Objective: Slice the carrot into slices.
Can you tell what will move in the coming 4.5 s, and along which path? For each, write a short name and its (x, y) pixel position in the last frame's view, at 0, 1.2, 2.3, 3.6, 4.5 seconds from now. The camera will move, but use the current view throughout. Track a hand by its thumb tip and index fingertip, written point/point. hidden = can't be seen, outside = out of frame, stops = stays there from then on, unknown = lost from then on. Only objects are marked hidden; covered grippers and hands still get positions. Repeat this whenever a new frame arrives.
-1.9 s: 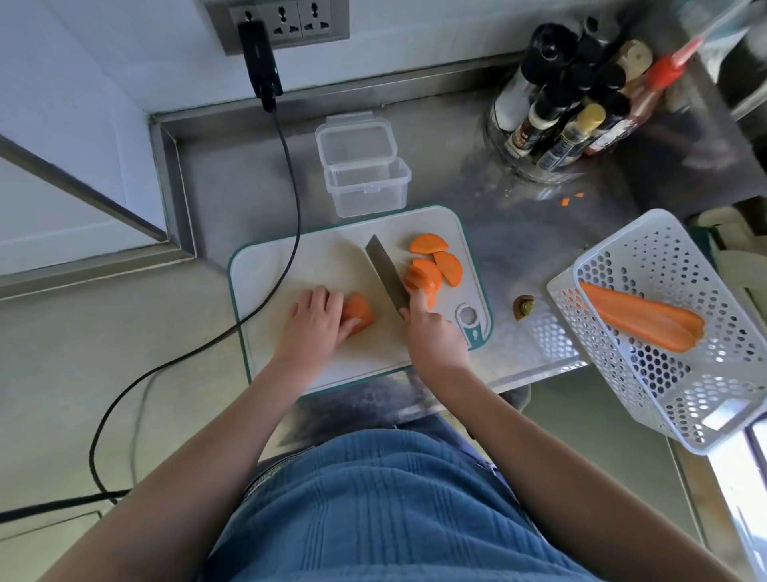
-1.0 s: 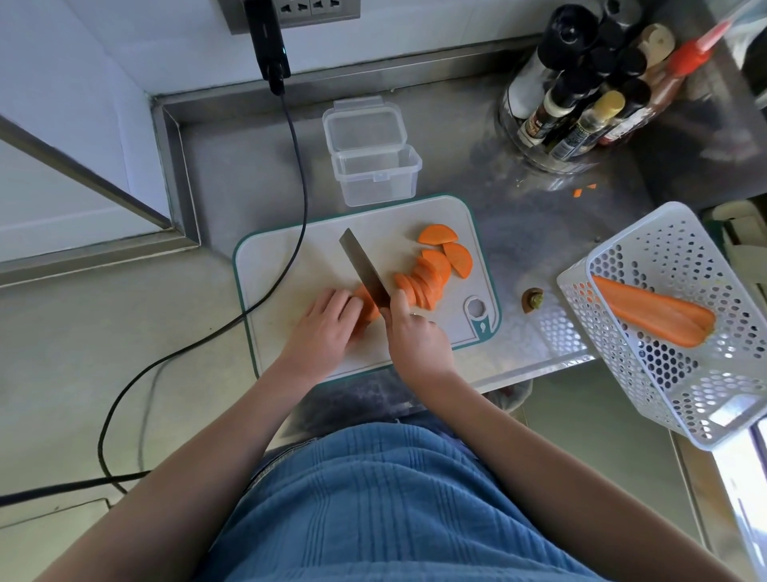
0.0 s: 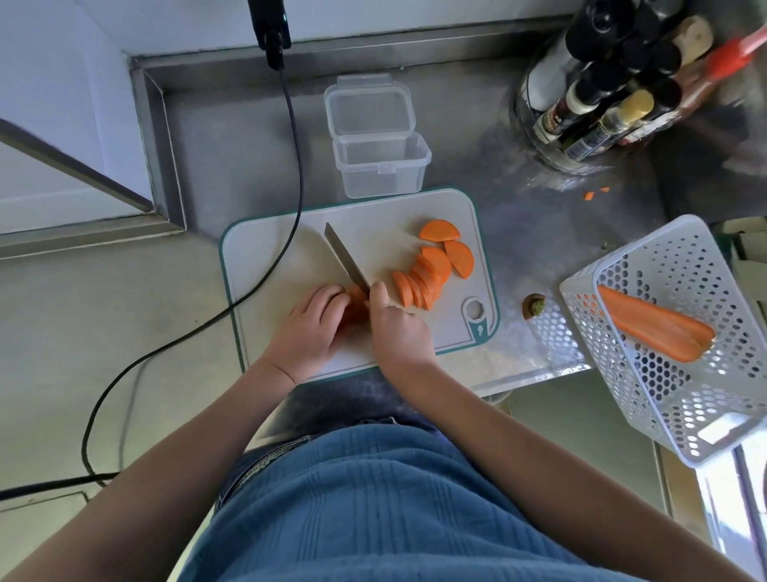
kitchen knife: (352, 268) (362, 279) (365, 280) (363, 286) (344, 266)
right hand: (387, 314)/(379, 291) (403, 331)/(389, 302) (399, 321)/(393, 294) (385, 325)/(386, 309) (379, 312)/(369, 283)

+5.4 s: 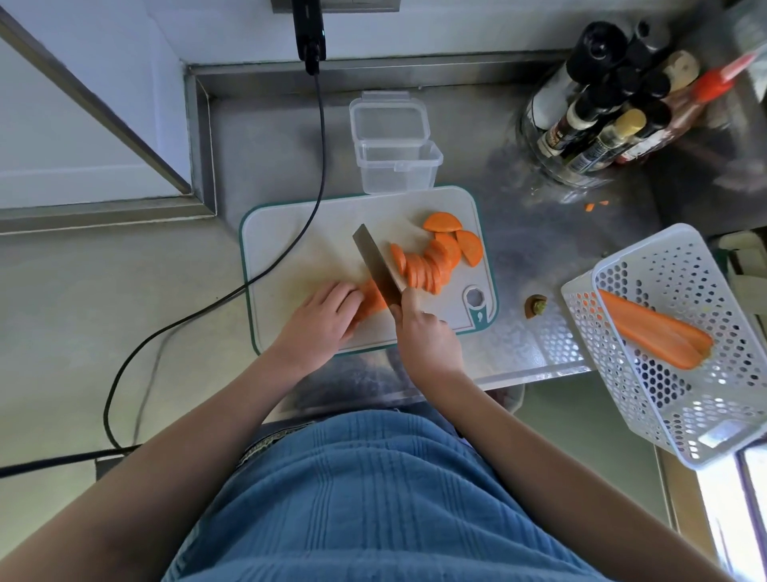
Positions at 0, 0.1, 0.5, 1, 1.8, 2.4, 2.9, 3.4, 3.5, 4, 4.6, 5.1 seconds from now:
kitchen knife: (382, 272) (382, 272) (378, 274) (372, 272) (394, 258) (378, 266) (372, 266) (381, 264) (392, 266) (376, 265) (372, 270) (364, 263)
left hand: (356, 315)/(355, 298) (360, 310)/(359, 297) (360, 308)/(362, 296) (358, 308)/(362, 296) (349, 322)/(352, 297) (349, 315)/(353, 292) (350, 301)/(353, 293) (352, 303)/(352, 292) (355, 309)/(352, 294) (348, 313)/(357, 295) (349, 306)/(356, 297) (347, 301)/(355, 298)
right hand: (399, 310)/(404, 298) (394, 307)/(404, 302) (393, 315)/(402, 308) (406, 319)/(397, 294) (407, 293)/(415, 281) (400, 311)/(401, 279) (401, 308)/(397, 288) (408, 301)/(404, 273) (417, 304)/(415, 280) (390, 298)/(399, 273) (398, 313)/(394, 293) (391, 308)/(387, 281)

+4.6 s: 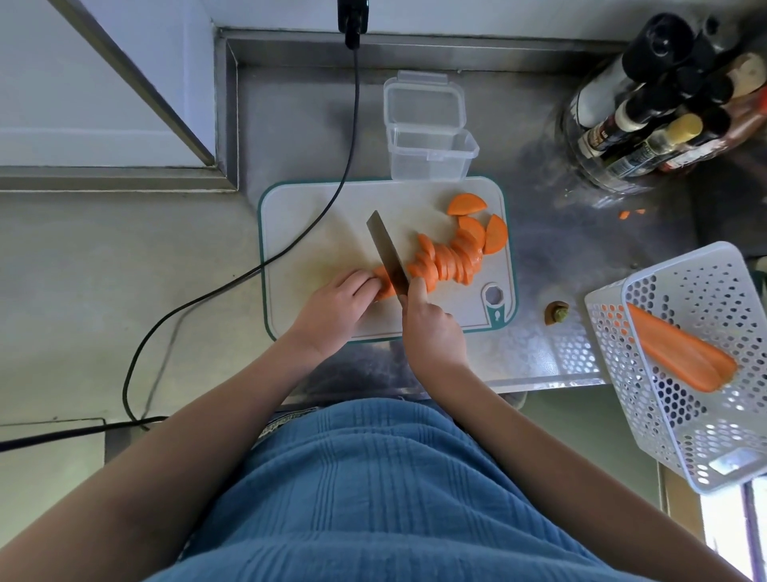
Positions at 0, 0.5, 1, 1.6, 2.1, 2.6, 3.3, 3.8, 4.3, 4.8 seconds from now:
kitchen knife: (393, 262) (385, 254) (406, 249) (389, 255) (382, 255) (384, 255) (390, 262) (382, 267) (374, 259) (401, 259)
left hand: (366, 297)/(374, 288) (365, 291)/(373, 288) (351, 313)/(373, 290) (355, 308)/(367, 291) (350, 308)/(366, 290) (344, 312)/(365, 289) (356, 304)/(363, 287) (362, 294)/(361, 289) (354, 294)/(363, 285) (349, 314)/(364, 289)
right hand: (416, 308)/(414, 287) (409, 302)/(407, 274) (414, 283)/(429, 261) (400, 292)/(410, 279) (406, 304)/(403, 279) (404, 293)/(407, 276) (406, 303)/(411, 289) (404, 314)/(403, 292) (403, 316)/(396, 283) (419, 302)/(421, 281)

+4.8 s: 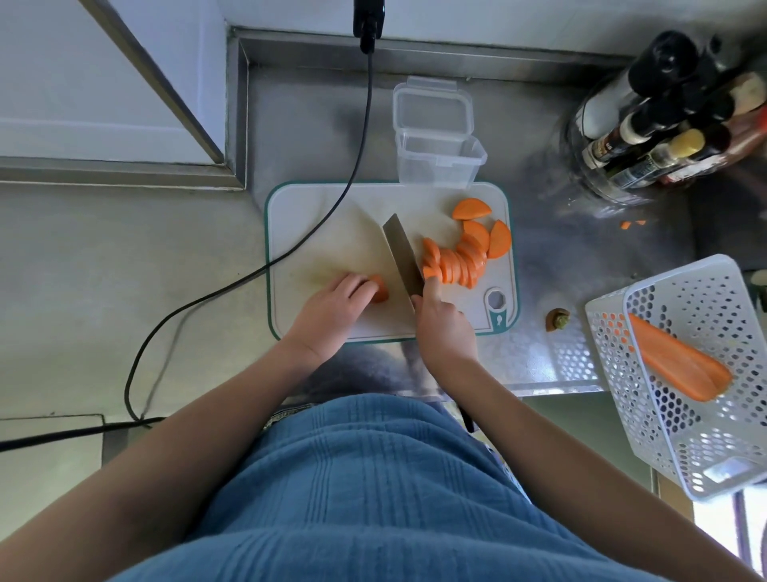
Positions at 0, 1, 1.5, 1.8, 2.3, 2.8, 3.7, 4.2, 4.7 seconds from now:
kitchen knife: (406, 263) (397, 265) (388, 259) (387, 254) (396, 251) (388, 252) (395, 270) (385, 257) (376, 259)
left hand: (352, 315)/(369, 292) (366, 301)/(375, 295) (356, 305)/(375, 290) (356, 305)/(375, 288) (360, 288)/(361, 287) (361, 289)/(365, 288) (364, 293)/(363, 288) (361, 288)/(358, 289) (360, 287)/(365, 289)
right hand: (423, 305)/(426, 285) (412, 307)/(414, 293) (413, 314)/(408, 285) (408, 300)/(405, 283) (407, 294)/(413, 282) (402, 297)/(404, 285) (410, 307)/(416, 295) (398, 296)/(401, 291) (395, 304)/(394, 285)

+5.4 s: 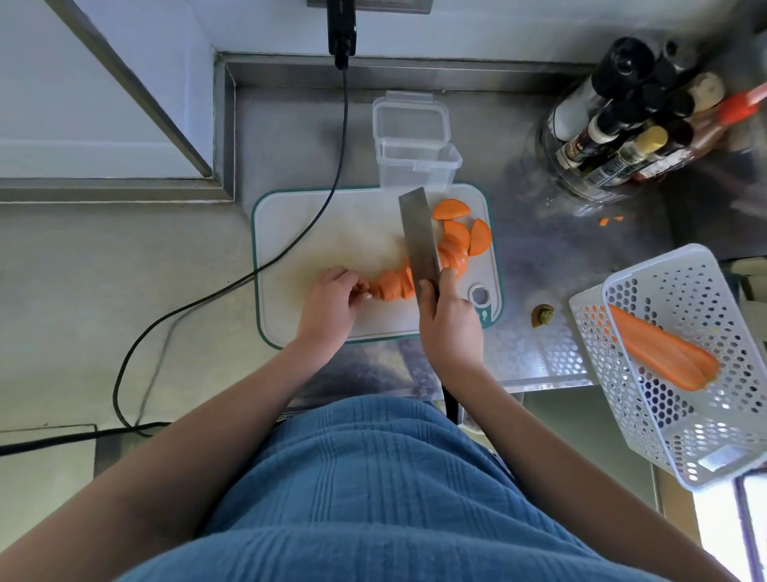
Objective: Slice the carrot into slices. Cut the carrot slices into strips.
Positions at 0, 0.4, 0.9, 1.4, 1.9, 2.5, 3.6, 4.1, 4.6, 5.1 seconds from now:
kitchen knife: (423, 248) (504, 233) (508, 225) (511, 220) (495, 217) (471, 238) (394, 247) (446, 269) (482, 274) (477, 258)
row of carrot slices: (419, 271) (425, 271) (441, 264) (444, 260) (440, 259) (429, 261) (333, 253) stops
half-moon carrot slice: (451, 209) (451, 209) (451, 209) (451, 209) (451, 209) (444, 198) (412, 201) stops
half-moon carrot slice: (479, 236) (479, 236) (479, 236) (479, 236) (478, 238) (456, 262) (377, 268) stops
half-moon carrot slice: (457, 234) (457, 234) (457, 234) (457, 234) (457, 234) (440, 218) (377, 216) (384, 223) (397, 236) (390, 255)
left hand: (362, 293)/(361, 289) (394, 311)/(379, 269) (423, 301)/(402, 239) (424, 300)/(407, 236) (409, 291)/(403, 244) (394, 294)/(399, 247) (312, 275)/(328, 231) (389, 242)/(380, 204) (394, 263)/(392, 232) (368, 287)/(375, 237)
right hand: (424, 281)/(433, 285) (504, 264)/(510, 275) (513, 255)/(519, 266) (518, 249)/(524, 260) (503, 247)/(509, 248) (476, 273)/(478, 274) (390, 280)/(392, 288) (439, 294)/(441, 306) (480, 303)/(482, 316) (480, 287)/(483, 300)

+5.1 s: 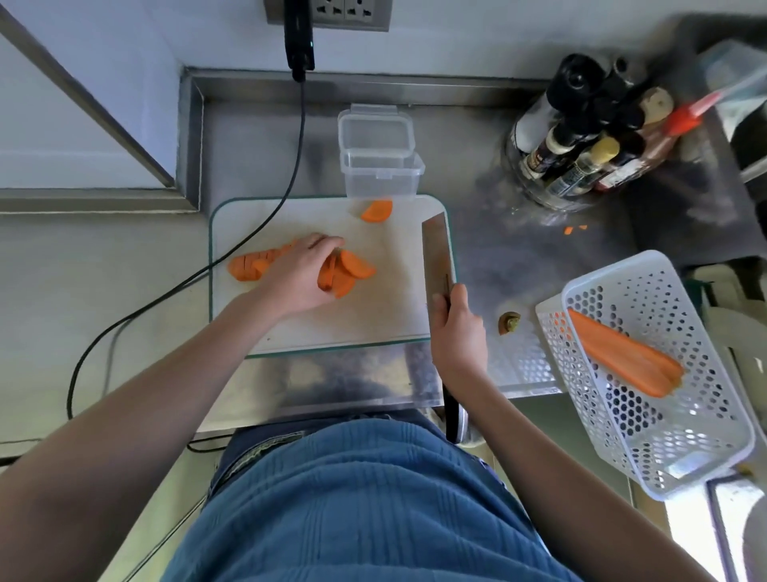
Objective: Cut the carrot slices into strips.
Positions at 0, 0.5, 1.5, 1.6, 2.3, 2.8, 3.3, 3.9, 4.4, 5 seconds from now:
kitchen knife: (439, 265) (423, 264) (441, 260) (443, 259) (434, 261) (444, 263) (462, 273) (451, 269) (428, 266) (407, 266)
half-moon carrot slice: (376, 211) (376, 211) (376, 211) (376, 211) (376, 211) (376, 211) (383, 217) (391, 278) stops
half-moon carrot slice: (342, 283) (345, 272) (367, 293) (367, 293) (380, 293) (394, 292) (385, 293) stops
half-moon carrot slice: (356, 264) (368, 262) (391, 258) (386, 263) hidden hidden hidden hidden hidden (344, 275)
left hand: (334, 296)/(341, 246) (350, 289)/(352, 246) (373, 268)/(388, 244) (376, 275)/(385, 251) (374, 298)/(372, 278) (400, 253)/(367, 238) (388, 232)/(375, 218) (383, 269)/(396, 254) (368, 268)/(382, 246) (382, 298)/(387, 269)
right hand: (441, 295)/(446, 307) (428, 291)/(434, 304) (445, 286)/(451, 301) (447, 285)/(453, 301) (441, 289)/(445, 303) (446, 289)/(452, 304) (462, 299)/(463, 311) (453, 296)/(458, 311) (430, 296)/(429, 302) (409, 320)/(410, 298)

